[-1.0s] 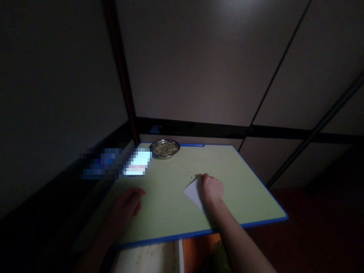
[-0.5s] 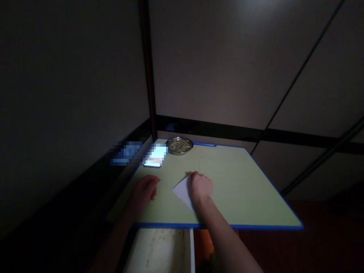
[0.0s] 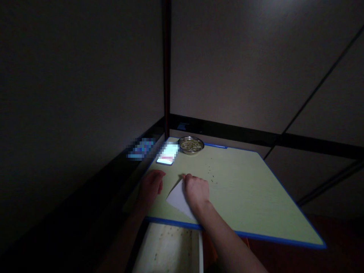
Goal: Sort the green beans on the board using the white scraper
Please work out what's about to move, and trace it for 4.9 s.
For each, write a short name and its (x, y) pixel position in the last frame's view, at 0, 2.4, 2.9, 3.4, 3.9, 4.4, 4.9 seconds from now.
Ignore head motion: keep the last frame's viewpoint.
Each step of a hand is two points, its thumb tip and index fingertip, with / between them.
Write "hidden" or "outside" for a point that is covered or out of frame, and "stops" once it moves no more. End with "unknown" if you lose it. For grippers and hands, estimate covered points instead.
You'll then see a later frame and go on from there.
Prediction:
white plastic scraper: (177, 197) (204, 163) (205, 185) (220, 208) (226, 215) (198, 194) (204, 208)
right hand: (185, 177)/(187, 182) (202, 149)/(204, 154) (198, 168)/(201, 173) (214, 186)/(217, 192) (222, 189)/(227, 197) (194, 176)/(199, 180) (193, 190)/(198, 190)

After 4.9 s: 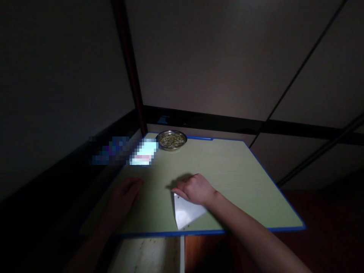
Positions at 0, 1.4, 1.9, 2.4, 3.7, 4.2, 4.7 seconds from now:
white plastic scraper: (187, 211) (243, 190) (236, 184) (220, 140) (200, 134) stops
round steel dish of green beans: (171, 140) (171, 140) (179, 143) (189, 148) hidden (191, 143) (189, 142)
right hand: (172, 194)/(180, 191) (247, 166)/(249, 180) (244, 170)/(241, 176) (229, 137)/(227, 136) (206, 132)/(205, 132) stops

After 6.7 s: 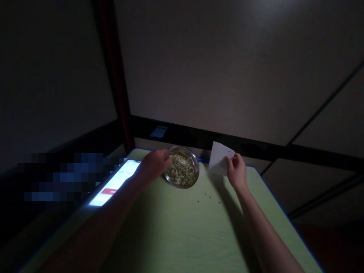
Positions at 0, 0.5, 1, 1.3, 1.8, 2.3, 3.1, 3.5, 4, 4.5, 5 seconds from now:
white plastic scraper: (220, 159) (221, 159) (201, 161) (199, 162) (198, 163) (198, 163) (198, 164) (198, 165) stops
right hand: (226, 156)/(227, 157) (228, 156)/(228, 155) (210, 161)/(209, 162) (209, 162)/(208, 163) (209, 162)/(208, 164) (209, 162)/(208, 164) (208, 162)/(208, 164) stops

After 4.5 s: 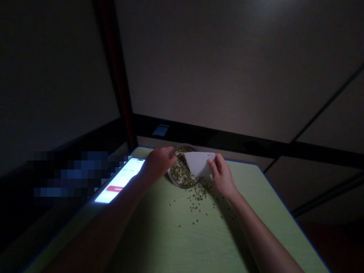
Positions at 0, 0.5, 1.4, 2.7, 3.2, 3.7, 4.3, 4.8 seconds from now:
white plastic scraper: (198, 164) (198, 164) (198, 165) (215, 156) (229, 150) (226, 164) (224, 162) (206, 173)
round steel dish of green beans: (184, 167) (184, 166) (185, 167) (184, 167) (172, 165) (160, 163) (159, 166) (159, 166)
right hand: (209, 161)/(208, 163) (209, 161)/(208, 163) (208, 161)/(208, 163) (226, 152)/(225, 153) (241, 147)/(239, 146) (233, 154)/(233, 152) (229, 153)/(227, 151) (211, 176)/(200, 172)

